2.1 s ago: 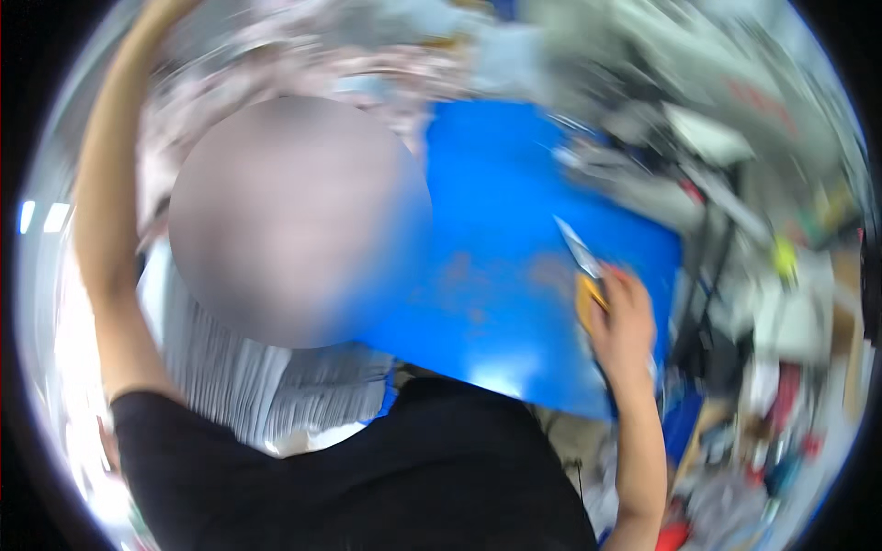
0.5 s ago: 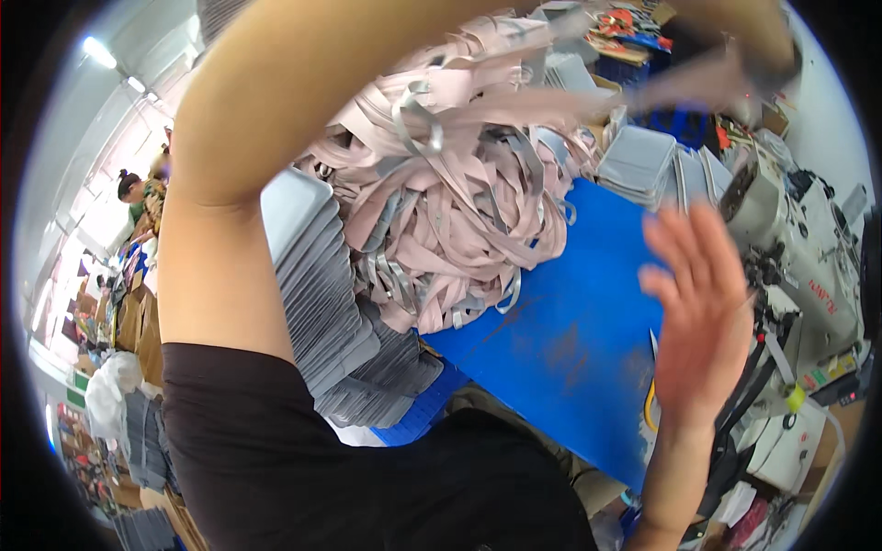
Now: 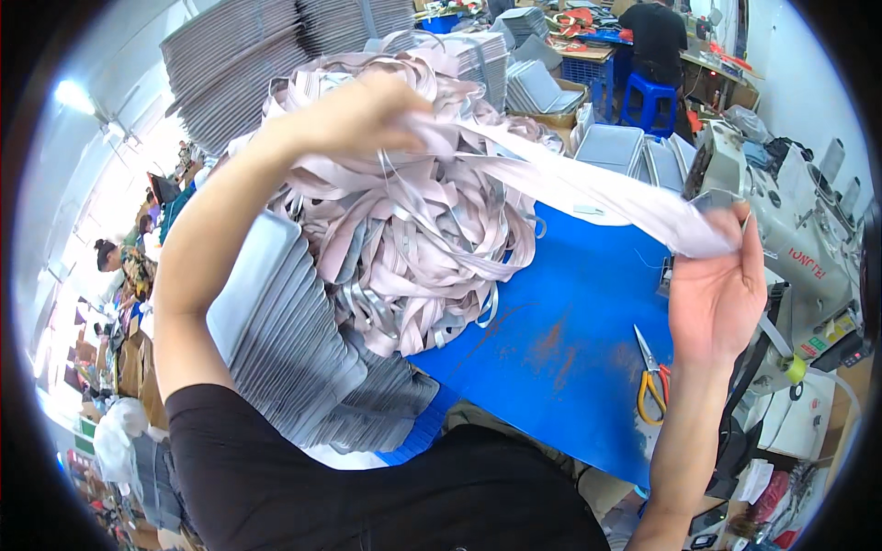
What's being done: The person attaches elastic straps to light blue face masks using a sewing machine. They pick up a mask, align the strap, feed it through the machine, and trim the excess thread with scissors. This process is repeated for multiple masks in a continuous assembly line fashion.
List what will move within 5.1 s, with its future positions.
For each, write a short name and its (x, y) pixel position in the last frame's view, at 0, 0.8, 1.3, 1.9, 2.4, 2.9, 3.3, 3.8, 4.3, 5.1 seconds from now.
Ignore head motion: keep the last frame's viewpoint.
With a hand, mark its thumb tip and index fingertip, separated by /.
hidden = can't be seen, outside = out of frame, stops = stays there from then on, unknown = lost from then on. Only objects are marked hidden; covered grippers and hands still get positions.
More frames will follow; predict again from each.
pink strap loop: (593, 186) (599, 387) (573, 377) (577, 368) (595, 347) (613, 324) (606, 320) (617, 322) (650, 271) (609, 324)
light blue panel with mesh pocket: hidden hidden hidden hidden (588, 389) (577, 370) (568, 361) (573, 354) (593, 323) (601, 298)
left hand: (415, 139)/(422, 113) (234, 25)/(236, 26) (186, 19)/(182, 19) (359, 30)/(389, 0) (654, 385)/(651, 355) (588, 304)/(582, 285) (589, 299)/(584, 283) (609, 293)/(601, 275) (646, 252)/(640, 246) (664, 222)/(676, 219)
right hand: (756, 231)/(742, 210) (641, 380)/(646, 362) (627, 376)/(649, 341) (624, 334)/(621, 313) (618, 373)/(614, 363) (604, 370)/(618, 375) (606, 372)/(608, 361) (613, 369)/(613, 365) (646, 318)/(638, 314) (668, 288)/(657, 287)

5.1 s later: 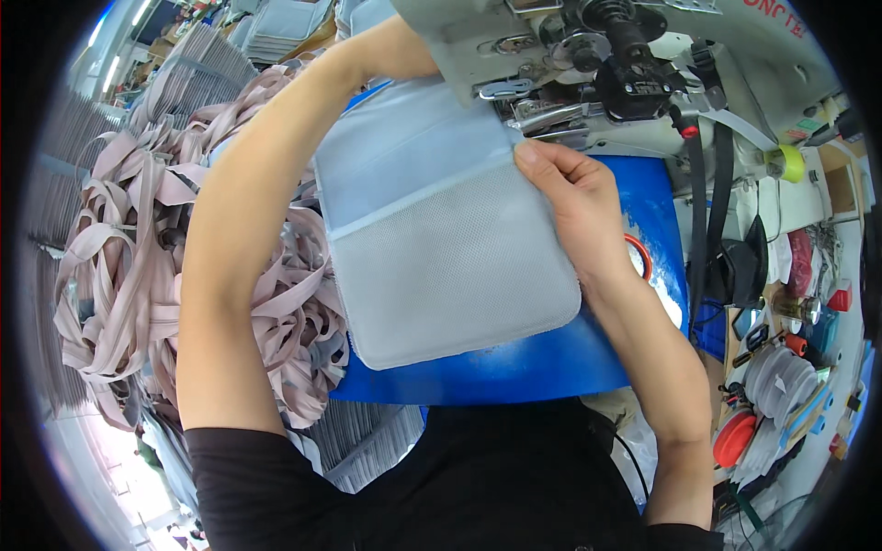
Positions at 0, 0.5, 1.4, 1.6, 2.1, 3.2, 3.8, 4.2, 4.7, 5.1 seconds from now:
pink strap loop: (468, 255) (463, 313) (514, 268) (504, 244) (528, 271) (510, 249) (542, 256) (528, 289) (509, 332) (496, 265)
light blue panel with mesh pocket: (441, 220) (446, 204) (385, 100) (370, 92) (362, 209) (392, 114) (362, 219) (497, 266) (440, 219) (430, 145)
left hand: (466, 56)/(484, 39) (446, 125)/(437, 72) (411, 187)/(492, 150) (413, 163)/(482, 134) (496, 198)/(504, 162) (406, 190)/(486, 150) (486, 206)/(490, 174) (538, 307)/(547, 223) (443, 329)/(523, 283) (418, 226)/(500, 181)
right hand: (522, 150)/(509, 153) (519, 145)/(502, 149) (513, 161)/(495, 156) (510, 160)/(496, 155) (512, 161)/(496, 153) (519, 180)/(498, 166) (507, 159)/(493, 154) (521, 190)/(502, 175) (551, 241)/(524, 220) (524, 196)/(506, 176)

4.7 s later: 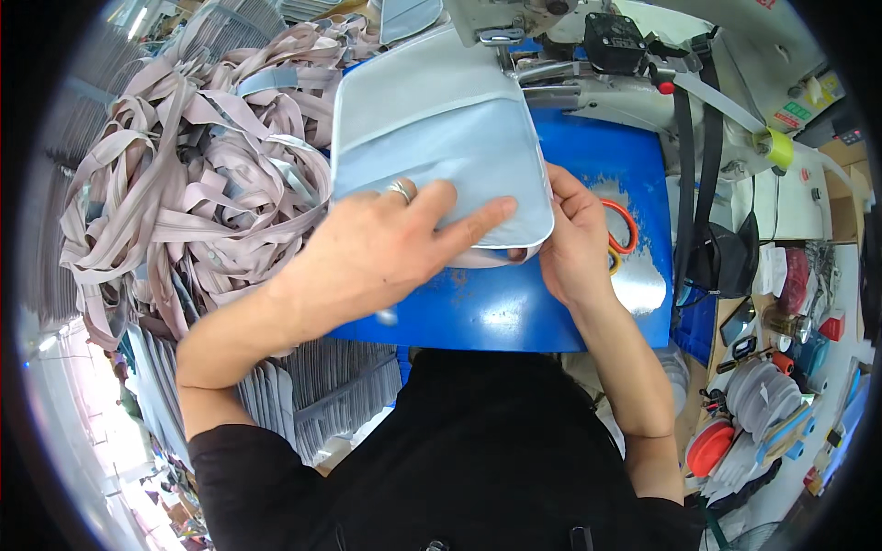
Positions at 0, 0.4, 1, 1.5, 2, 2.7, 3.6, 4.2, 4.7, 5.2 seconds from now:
pink strap loop: (489, 258) (484, 193) (497, 182) (529, 213) (494, 219) (536, 156) (474, 130) (488, 124) hidden hidden
light blue panel with mesh pocket: (438, 145) (439, 84) (399, 73) (438, 139) (451, 128) (434, 148) (445, 76) (399, 142) (425, 169) (470, 204)
left hand: (427, 245)/(506, 205) (418, 148)/(494, 117) (457, 116)/(485, 84) (472, 209)/(506, 148) (456, 203)/(493, 159) (495, 226)/(530, 196) (438, 121)/(492, 83) (453, 109)/(489, 87) (496, 125)/(495, 102) (486, 161)/(519, 120)
right hand: (537, 179)/(516, 162) (517, 137)/(504, 123) (510, 111)/(502, 104) (526, 190)/(520, 156) (480, 192)/(489, 160) (529, 197)/(524, 177) (500, 98)/(511, 93) (510, 104)/(509, 105) (512, 98)/(508, 103) (521, 160)/(514, 137)

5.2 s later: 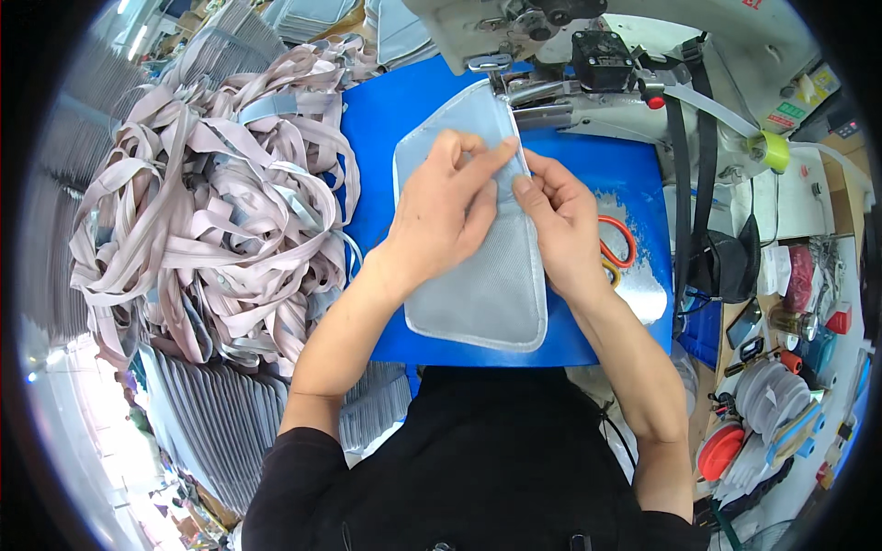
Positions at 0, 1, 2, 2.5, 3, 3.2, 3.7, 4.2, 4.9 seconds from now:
red and yellow handled scissors: (615, 245) (615, 245) (615, 245) (615, 245) (615, 245) (615, 245) (547, 204) (586, 218) (603, 221)
pink strap loop: hidden hidden (416, 220) (421, 186) hidden hidden hidden (362, 179) (446, 340)
light blue panel with mesh pocket: (469, 227) (438, 185) (403, 120) (408, 94) (393, 148) (394, 146) (395, 151) (347, 159) (450, 294)
plain light blue fabric panel: hidden (159, 415) (159, 415) (159, 415) (159, 415) (159, 415) (159, 415) (159, 415) (176, 432)
left hand: (482, 184)/(512, 143) (365, 193)/(354, 155) (343, 109)/(334, 79) (352, 90)/(348, 77) (360, 181)/(332, 160) (366, 179)/(338, 157) (361, 175)/(339, 157) (360, 296)/(337, 242) (181, 409)/(172, 404)
right hand: (516, 182)/(509, 158) (653, 97)/(623, 112) (512, 135)/(502, 123) unknown

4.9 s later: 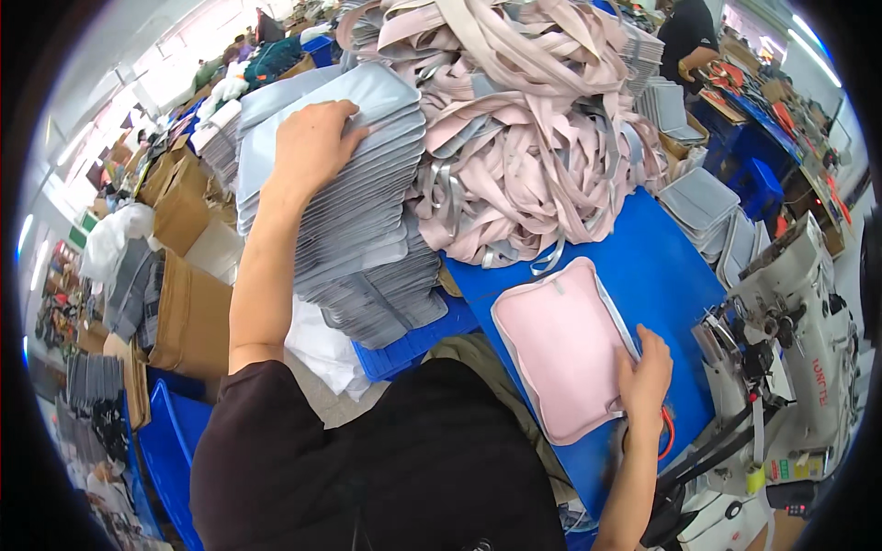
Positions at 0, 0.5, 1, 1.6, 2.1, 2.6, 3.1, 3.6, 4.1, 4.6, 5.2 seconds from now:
pink strap loop: (524, 365) (509, 363) (509, 363) (509, 363) (602, 426) (635, 330) (642, 353) (661, 350) hidden hidden hidden
light blue panel with mesh pocket: (565, 350) (558, 349) (558, 349) (558, 349) (623, 305) hidden hidden hidden hidden hidden hidden
plain light blue fabric panel: (328, 127) (308, 132) (590, 232) (561, 364) (566, 352) (581, 365) (596, 368) (614, 367) (645, 326) (651, 312) (688, 290)
left hand: (356, 130)/(352, 115) (357, 132)/(357, 114) (586, 285)/(625, 229) (583, 302)/(566, 307) (594, 280)/(588, 275) (595, 295)/(599, 294) (605, 321)/(605, 308) (630, 308)/(629, 299) (706, 293)/(700, 283) (717, 286)/(726, 288) (678, 346)/(701, 327)
right hand: (626, 351)/(644, 328) (526, 329)/(538, 285) (677, 304)/(677, 273) (578, 343)/(583, 361) (610, 336)/(615, 337) (626, 381)/(633, 388) (627, 403)/(645, 416) (643, 394)/(653, 403) (677, 355)/(665, 356) (692, 340)/(679, 341) (698, 338)/(688, 336)

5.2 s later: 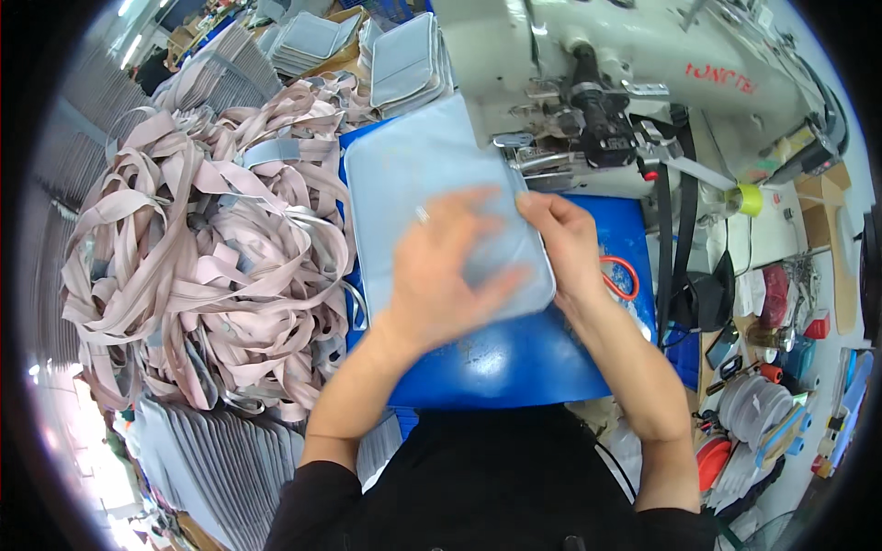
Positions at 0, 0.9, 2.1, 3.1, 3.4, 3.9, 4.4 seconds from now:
pink strap loop: hidden hidden (463, 220) (462, 259) (467, 269) (475, 277) (507, 298)
light blue panel with mesh pocket: hidden hidden (458, 226) (441, 232) (452, 251) (438, 244) (502, 298)
plain light blue fabric panel: (441, 207) (435, 188) (433, 163) (417, 155) (455, 161) (441, 158) (390, 205)
left hand: (506, 253)/(500, 213) (501, 246)/(513, 239) (448, 240)/(440, 220) (415, 188)/(435, 164) (415, 221)/(482, 195) (419, 165)/(477, 157) (482, 239)/(506, 194)
right hand: (522, 199)/(512, 204) (517, 222)/(508, 219) (504, 169)/(504, 182) (498, 200)/(500, 189) (499, 201)/(498, 191) (507, 196)/(503, 186) (514, 192)/(506, 182)

